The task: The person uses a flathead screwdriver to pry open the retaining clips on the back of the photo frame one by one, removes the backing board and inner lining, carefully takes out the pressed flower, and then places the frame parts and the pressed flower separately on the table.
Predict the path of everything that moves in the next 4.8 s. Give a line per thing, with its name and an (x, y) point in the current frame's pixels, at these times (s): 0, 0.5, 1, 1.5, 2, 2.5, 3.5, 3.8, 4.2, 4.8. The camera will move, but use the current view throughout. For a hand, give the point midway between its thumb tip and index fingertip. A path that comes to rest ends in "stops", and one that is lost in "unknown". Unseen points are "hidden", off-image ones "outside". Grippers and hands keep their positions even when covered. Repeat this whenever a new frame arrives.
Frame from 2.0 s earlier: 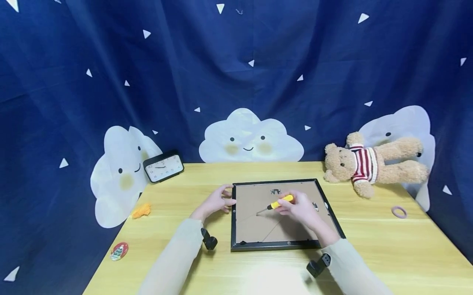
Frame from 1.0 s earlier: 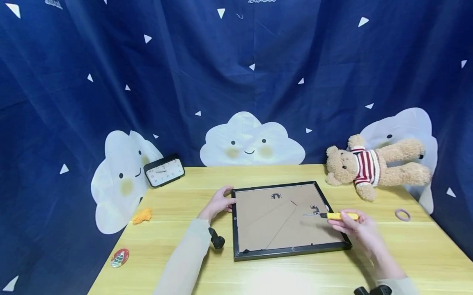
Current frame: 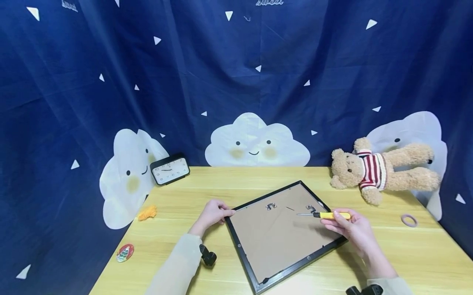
black photo frame with brown backing: (284, 228) (276, 213) (275, 209) (275, 210) (274, 213) (274, 214) (276, 215) (275, 220) (276, 219) (275, 213)
yellow-handled flathead screwdriver: (325, 216) (323, 215) (315, 212) (311, 210) (311, 205) (279, 222) (263, 224) (263, 226) (263, 224) (265, 222)
left hand: (231, 214) (228, 221) (234, 214) (238, 219) (238, 229) (238, 215) (240, 212) (240, 215) (238, 226) (242, 225)
right hand: (332, 214) (328, 212) (320, 213) (319, 210) (319, 206) (283, 219) (266, 222) (266, 225) (267, 222) (267, 220)

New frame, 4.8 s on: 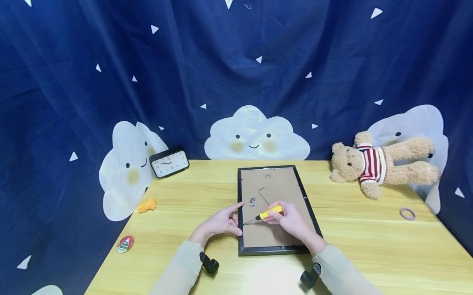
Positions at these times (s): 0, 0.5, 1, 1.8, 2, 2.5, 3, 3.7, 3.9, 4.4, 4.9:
yellow-handled flathead screwdriver: (265, 216) (264, 216) (264, 217) (259, 214) (256, 214) (255, 210) (261, 214) (245, 212) (251, 211) (257, 213) (252, 212)
left hand: (242, 219) (240, 216) (240, 211) stops
right hand: (267, 213) (265, 215) (266, 216) (259, 212) (255, 212) (254, 209) (260, 209) (243, 208) (249, 208) (257, 208) (248, 209)

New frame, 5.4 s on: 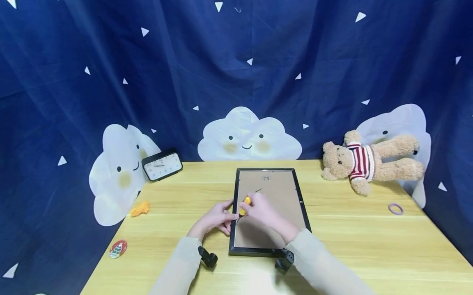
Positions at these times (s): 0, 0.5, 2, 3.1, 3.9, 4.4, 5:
yellow-handled flathead screwdriver: (243, 211) (279, 205) (263, 177) (259, 177) (260, 178) (258, 177) (249, 170)
left hand: (235, 210) (234, 208) (238, 196) stops
right hand: (241, 206) (280, 200) (267, 174) (267, 172) (265, 174) (266, 172) (249, 167)

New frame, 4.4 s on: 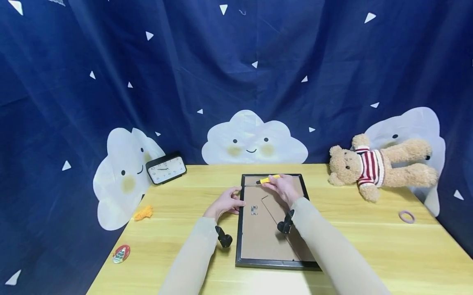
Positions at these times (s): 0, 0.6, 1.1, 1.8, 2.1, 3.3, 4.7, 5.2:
yellow-handled flathead screwdriver: (263, 181) (254, 174) (264, 181) (248, 176) (257, 176) (245, 175) (315, 201) (340, 239)
left hand: (242, 196) (243, 197) (243, 197) (243, 197) (243, 197) (243, 197) (240, 212) (230, 194)
right hand: (271, 176) (254, 171) (268, 177) (245, 173) (257, 171) (244, 172) (319, 200) (347, 236)

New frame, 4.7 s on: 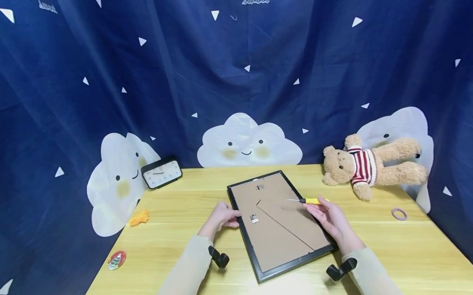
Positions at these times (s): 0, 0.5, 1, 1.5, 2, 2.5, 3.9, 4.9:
black photo frame with brown backing: (276, 219) (275, 221) (276, 222) (270, 218) (269, 227) (267, 227) (270, 223) (274, 222)
yellow-handled flathead screwdriver: (310, 201) (335, 237) (334, 244) (326, 215) (318, 200) (332, 223) (312, 190) (251, 205)
left hand: (237, 214) (226, 196) (221, 188) (212, 197) (210, 220) (220, 207) (218, 215) (223, 212)
right hand: (314, 200) (342, 234) (341, 243) (331, 216) (325, 201) (339, 223) (319, 188) (256, 201)

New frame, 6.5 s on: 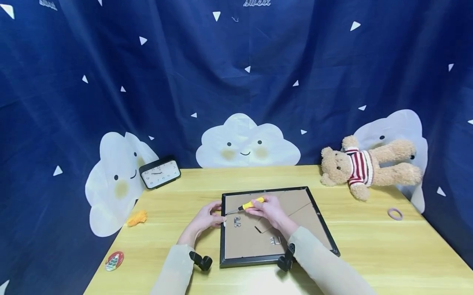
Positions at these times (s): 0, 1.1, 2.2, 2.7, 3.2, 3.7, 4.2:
yellow-handled flathead screwdriver: (247, 206) (241, 203) (239, 202) (229, 200) (232, 200) (225, 199) (250, 191)
right hand: (250, 203) (241, 200) (239, 200) (226, 197) (230, 197) (224, 198) (252, 185)

